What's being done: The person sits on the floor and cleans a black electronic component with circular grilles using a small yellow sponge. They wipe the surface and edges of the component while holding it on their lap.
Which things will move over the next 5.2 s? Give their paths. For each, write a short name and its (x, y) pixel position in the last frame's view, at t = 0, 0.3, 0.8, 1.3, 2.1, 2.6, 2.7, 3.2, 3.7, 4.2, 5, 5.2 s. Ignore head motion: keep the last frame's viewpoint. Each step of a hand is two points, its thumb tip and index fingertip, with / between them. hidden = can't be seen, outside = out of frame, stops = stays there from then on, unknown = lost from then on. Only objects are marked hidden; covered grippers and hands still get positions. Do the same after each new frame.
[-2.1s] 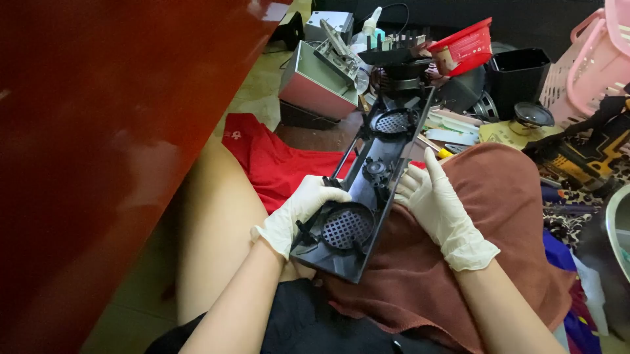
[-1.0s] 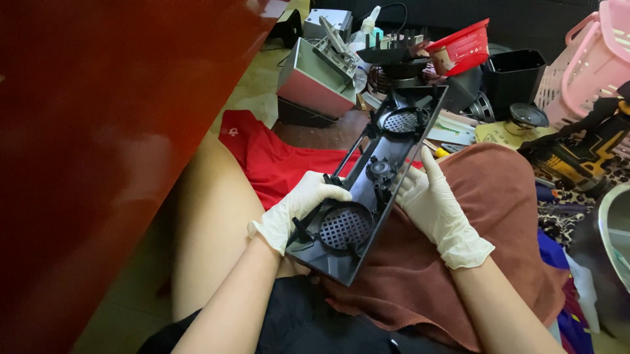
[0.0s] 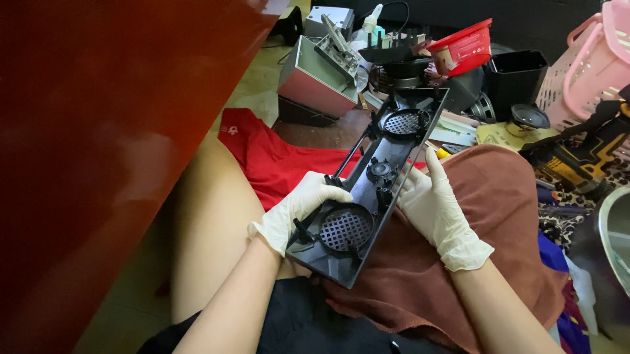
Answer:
black plastic speaker panel with round grilles: (373, 182) (376, 182) (401, 182) (420, 185) (431, 165) (433, 163) (431, 163) (430, 171) (433, 171) (428, 166) (416, 175) (418, 174)
left hand: (347, 202)/(350, 189) (350, 202)/(353, 188) (380, 193)/(378, 187) (398, 195)/(393, 190) (410, 179)/(405, 177) (410, 180)/(407, 176) (411, 179)/(407, 176) (409, 184)/(405, 181) (407, 184)/(403, 182) (404, 179)/(399, 176) (397, 185)/(385, 184) (396, 182)/(387, 184)
right hand: (431, 142)/(392, 151) (438, 144)/(400, 143) (444, 152)/(410, 160) (466, 154)/(443, 165) (472, 134)/(459, 144) (469, 132)/(457, 144) (465, 134)/(455, 144) (484, 133)/(462, 136) (500, 133)/(474, 131) (498, 131)/(463, 132) (497, 140)/(461, 143) (493, 137)/(455, 143)

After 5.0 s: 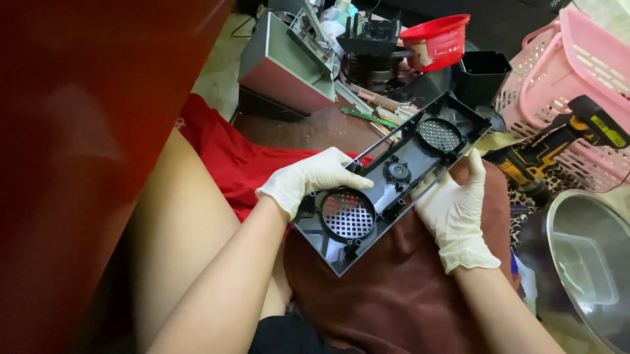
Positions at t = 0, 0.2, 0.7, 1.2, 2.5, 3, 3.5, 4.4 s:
black plastic speaker panel with round grilles: (393, 179) (395, 178) (399, 183) (393, 172) (354, 199) (356, 199) (355, 200) (348, 191)
left hand: (373, 189)/(362, 187) (373, 186)/(363, 186) (377, 196)/(365, 194) (369, 190)/(359, 186) (327, 222)/(325, 212) (326, 222)/(325, 213) (326, 221)/(323, 214) (324, 215)/(320, 207)
right hand: (474, 150)/(437, 149) (472, 147)/(432, 149) (479, 144)/(444, 146) (485, 140)/(435, 130) (407, 159)/(399, 147) (401, 150)/(387, 142) (411, 152)/(390, 143) (422, 149)/(391, 143)

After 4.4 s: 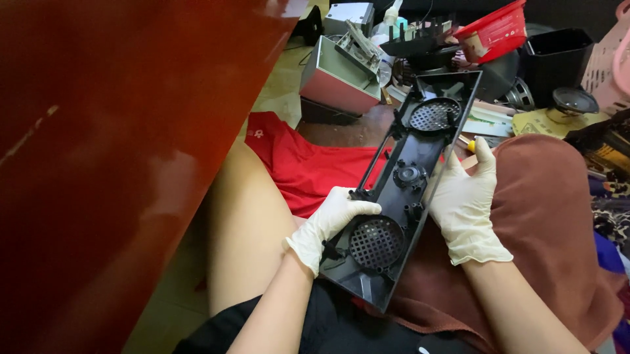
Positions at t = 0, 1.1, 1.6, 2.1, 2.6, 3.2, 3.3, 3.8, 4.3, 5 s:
black plastic speaker panel with round grilles: (403, 186) (404, 197) (406, 184) (391, 155) (377, 181) (372, 177) (372, 175) (369, 175) (370, 178) (367, 171)
small yellow sanding pad: hidden hidden (481, 138) (504, 125) (405, 156) (378, 179) (373, 176) (374, 170) (383, 166) (374, 157)
left hand: (381, 212)/(376, 205) (378, 220)/(376, 211) (383, 206)/(378, 198) (363, 164)/(352, 167) (354, 179)/(348, 175) (341, 174)/(337, 162) (333, 173)/(327, 161) (324, 189)/(309, 181) (312, 185)/(309, 175) (310, 180)/(307, 168)
right hand: (478, 134)/(444, 132) (489, 138)/(458, 132) (502, 129)/(484, 127) (504, 139)/(504, 136) (404, 164)/(397, 150) (372, 189)/(375, 178) (374, 187)/(373, 178) (374, 184)/(375, 171) (377, 176)/(376, 150) (373, 168)/(372, 151)

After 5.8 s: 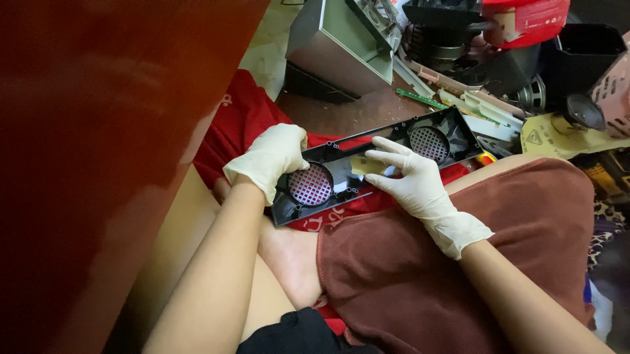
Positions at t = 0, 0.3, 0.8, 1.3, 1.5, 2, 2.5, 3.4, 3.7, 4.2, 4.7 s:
small yellow sanding pad: (366, 165) (387, 149) (380, 149) (373, 159) stops
right hand: (366, 182)/(366, 153) (377, 160)/(385, 140) (381, 165)/(379, 154) (379, 174)/(375, 161) (377, 174)/(375, 159) (379, 167)/(375, 156) (380, 166)/(376, 155) (380, 164)/(376, 153) (376, 166)/(373, 157) (385, 162)/(377, 155) (382, 162)/(375, 154)

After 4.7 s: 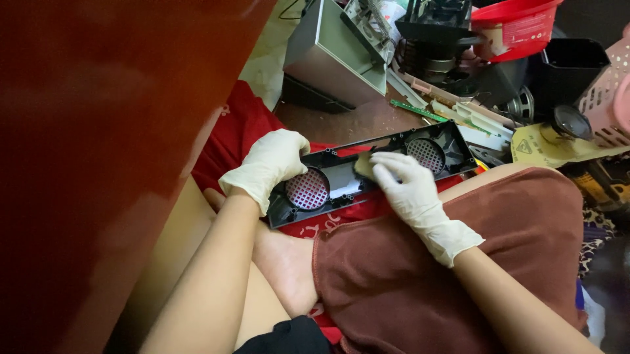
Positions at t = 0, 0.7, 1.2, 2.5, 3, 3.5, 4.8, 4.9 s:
black plastic speaker panel with round grilles: (365, 174) (364, 175) (367, 174) (367, 174) (366, 173) (367, 174) (382, 165) (383, 166)
small yellow sanding pad: (364, 165) (360, 172) (363, 168) (364, 163) (365, 159) (363, 165) (468, 148) (463, 153)
left hand: (304, 168)/(305, 156) (303, 167)/(303, 156) (304, 168)/(305, 156) (304, 165)/(306, 158) (306, 174)/(306, 158) (306, 174)/(306, 158) (355, 195)/(337, 124) (355, 199)/(337, 125)
right hand: (377, 169)/(369, 161) (370, 175)/(364, 168) (374, 172)/(369, 165) (373, 172)/(367, 160) (375, 169)/(370, 156) (371, 172)/(366, 161) (478, 140)/(478, 132) (472, 145)/(470, 134)

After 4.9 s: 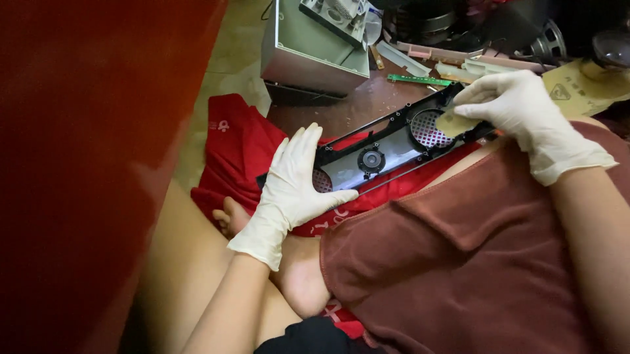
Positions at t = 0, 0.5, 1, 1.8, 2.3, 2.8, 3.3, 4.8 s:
black plastic speaker panel with round grilles: (372, 157) (371, 156) (370, 156) (374, 154) (367, 156) (366, 158) (363, 158) (442, 73)
small yellow sanding pad: (455, 122) (438, 133) (433, 134) (435, 122) (435, 128) (432, 131) (438, 127) (553, 63)
left hand: (352, 196)/(317, 127) (354, 197)/(321, 135) (354, 194)/(323, 134) (358, 201)/(330, 140) (352, 201)/(322, 137) (352, 198)/(322, 137) (356, 197)/(313, 134) (419, 107)/(388, 39)
right hand: (462, 113)/(458, 101) (434, 137)/(434, 122) (427, 140)/(429, 121) (437, 122)/(440, 111) (435, 127)/(441, 118) (432, 133)/(438, 124) (437, 126)/(453, 116) (557, 60)/(576, 53)

